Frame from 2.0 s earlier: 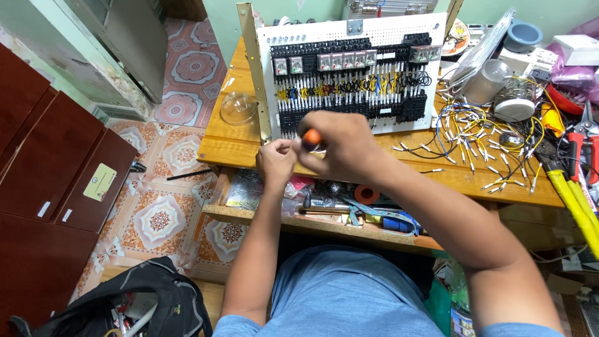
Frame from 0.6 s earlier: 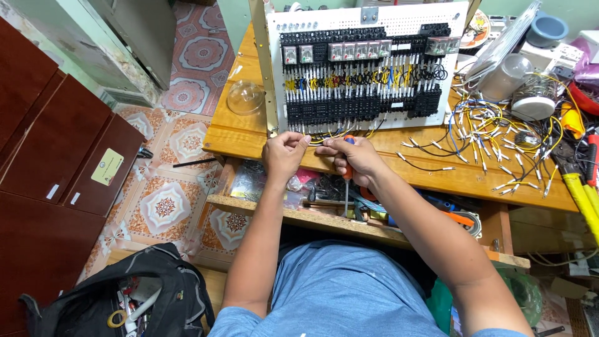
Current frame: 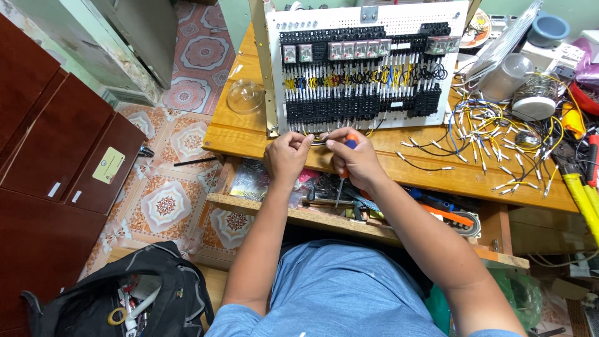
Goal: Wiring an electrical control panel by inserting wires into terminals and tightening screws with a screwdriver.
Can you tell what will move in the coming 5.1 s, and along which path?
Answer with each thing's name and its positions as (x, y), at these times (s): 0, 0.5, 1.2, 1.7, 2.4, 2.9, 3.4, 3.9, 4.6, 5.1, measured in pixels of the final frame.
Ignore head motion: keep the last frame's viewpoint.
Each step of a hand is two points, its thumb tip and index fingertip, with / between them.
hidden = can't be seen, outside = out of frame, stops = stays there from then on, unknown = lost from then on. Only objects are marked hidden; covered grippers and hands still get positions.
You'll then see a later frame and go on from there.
orange and blue screwdriver: (347, 161) (350, 146) (335, 157) (335, 157) (335, 156) hidden hidden hidden hidden hidden
left hand: (310, 138)/(305, 142) (318, 144)/(316, 139) (302, 139)/(299, 121) (300, 139)/(302, 122) (299, 140)/(305, 123) (300, 140)/(308, 122) (302, 139)/(310, 122) (304, 139)/(311, 122) (305, 139)/(313, 122) (307, 139)/(316, 121)
right hand: (327, 146)/(329, 139) (330, 141)/(328, 128) (330, 156)/(335, 122) (329, 159)/(335, 120) (327, 161)/(329, 121) (326, 161)/(328, 121) (326, 160)/(324, 122) (325, 161)/(321, 121) stops

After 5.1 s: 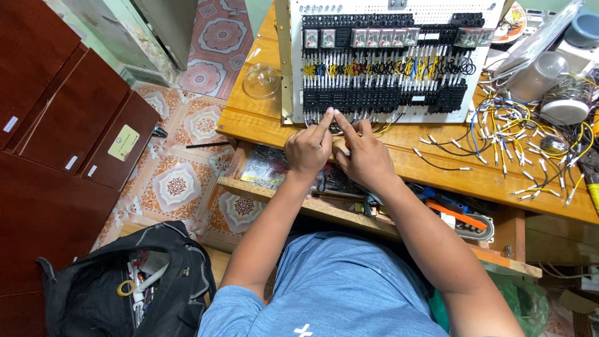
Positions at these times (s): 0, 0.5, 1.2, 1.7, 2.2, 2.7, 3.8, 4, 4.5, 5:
orange and blue screwdriver: hidden (363, 135) (378, 140) (368, 135) (344, 126) (338, 125) (344, 113) stops
black jumper wire with white ends: hidden (337, 132) (335, 126) (336, 123) hidden hidden (334, 120) stops
left hand: (323, 128)/(333, 110) (339, 137)/(337, 130) (333, 124)/(331, 130) (333, 123)/(331, 132) (332, 125)/(332, 126) (331, 126)/(331, 129) (334, 124)/(330, 129) stops
right hand: (338, 152)/(336, 114) (344, 131)/(341, 122) (359, 142)/(364, 123) (350, 129)/(356, 133) (330, 141)/(335, 130) (335, 140)/(329, 131) (352, 131)/(350, 125) (347, 129)/(350, 129) stops

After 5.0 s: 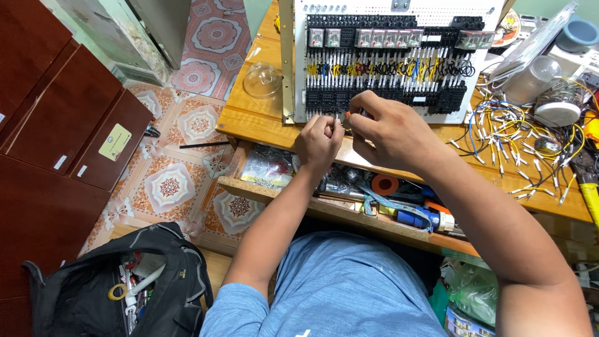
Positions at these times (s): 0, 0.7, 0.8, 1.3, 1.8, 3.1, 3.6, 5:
orange and blue screwdriver: (349, 115) (349, 116) (349, 116) (347, 123) (355, 120) (344, 119) (344, 120) (374, 134)
right hand: (352, 127)/(357, 130) (352, 129)/(357, 132) (352, 129)/(358, 132) (345, 135)/(344, 133) (345, 133)/(344, 128) (346, 131)/(346, 127) (344, 133)/(350, 134) (363, 137)/(367, 122)

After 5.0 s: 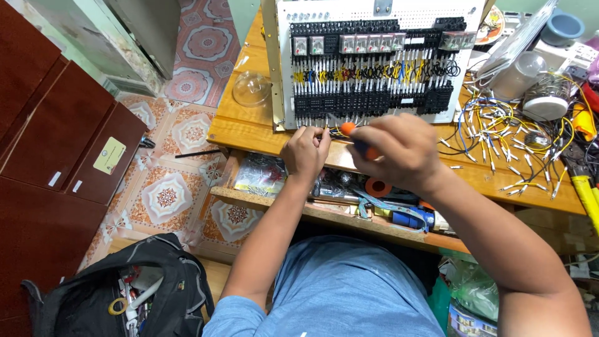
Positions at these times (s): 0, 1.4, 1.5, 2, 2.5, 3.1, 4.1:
orange and blue screwdriver: (359, 142) (465, 154) (489, 142) (511, 153) (520, 145) (353, 141) (367, 138)
black jumper wire with white ends: (328, 126) (341, 132) (343, 131) (341, 133) (340, 130) (326, 125) (341, 135)
yellow jumper wire with white ends: hidden hidden hidden (493, 149) (505, 140) (335, 136) (341, 138)
left hand: (326, 132)/(322, 133) (340, 134)/(338, 138) (340, 134)/(337, 139) (340, 133)/(337, 138) (340, 132)/(338, 136) (332, 128)/(330, 121) (335, 134)/(338, 128)
right hand: (349, 146)/(352, 132) (456, 163)/(460, 152) (478, 152)/(483, 139) (493, 168)/(500, 150) (503, 158)/(510, 144) (343, 150)/(340, 139) (346, 134)/(349, 137)

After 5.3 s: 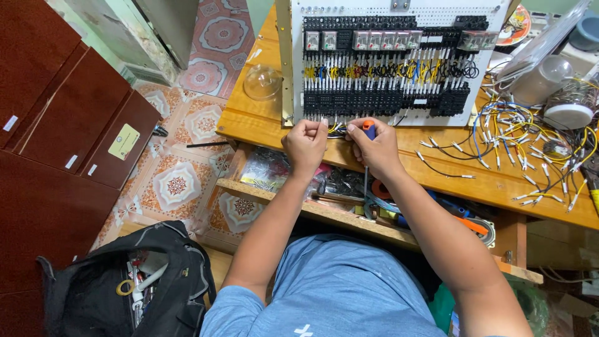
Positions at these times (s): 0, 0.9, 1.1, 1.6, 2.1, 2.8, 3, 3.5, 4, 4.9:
orange and blue screwdriver: (369, 135) (383, 138) (392, 122) (403, 121) (375, 140) stops
yellow jumper wire with white ends: (335, 134) (342, 132) (342, 133) (347, 134) (346, 135) (353, 139) stops
left hand: (321, 123)/(321, 127) (322, 127)/(321, 129) (323, 127)/(322, 131) (328, 128)/(328, 131) (348, 141)/(346, 141) (358, 147)/(363, 150) (358, 145)/(362, 148) (353, 145)/(351, 144) stops
right hand: (349, 126)/(349, 125) (376, 124)/(368, 125) (381, 120)/(384, 113) (382, 118)/(382, 115) (356, 140)/(356, 138) (362, 141)/(358, 135) (362, 138)/(359, 134) (361, 140)/(360, 136) stops

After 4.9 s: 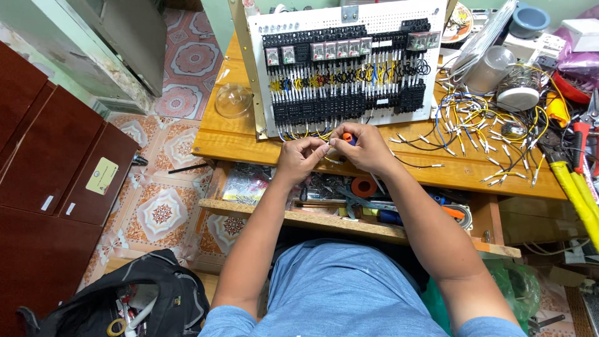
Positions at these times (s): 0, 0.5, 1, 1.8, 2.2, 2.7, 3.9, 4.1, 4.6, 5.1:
orange and blue screwdriver: (349, 140) (351, 140) (357, 136) (343, 131) (325, 124) (323, 147) (303, 146) (300, 146) stops
yellow jumper wire with white ends: (327, 140) (324, 139) (315, 139) (315, 139) (312, 139) (305, 137) hidden hidden hidden hidden
left hand: (326, 148)/(328, 147) (321, 146)/(321, 145) (298, 135)/(297, 139) stops
right hand: (333, 144)/(332, 142) (333, 143)/(331, 138) (342, 138)/(340, 124) (324, 131)/(329, 126) (314, 126)/(318, 124) (298, 142)/(298, 139) (287, 156)/(286, 148) (291, 153)/(285, 148) stops

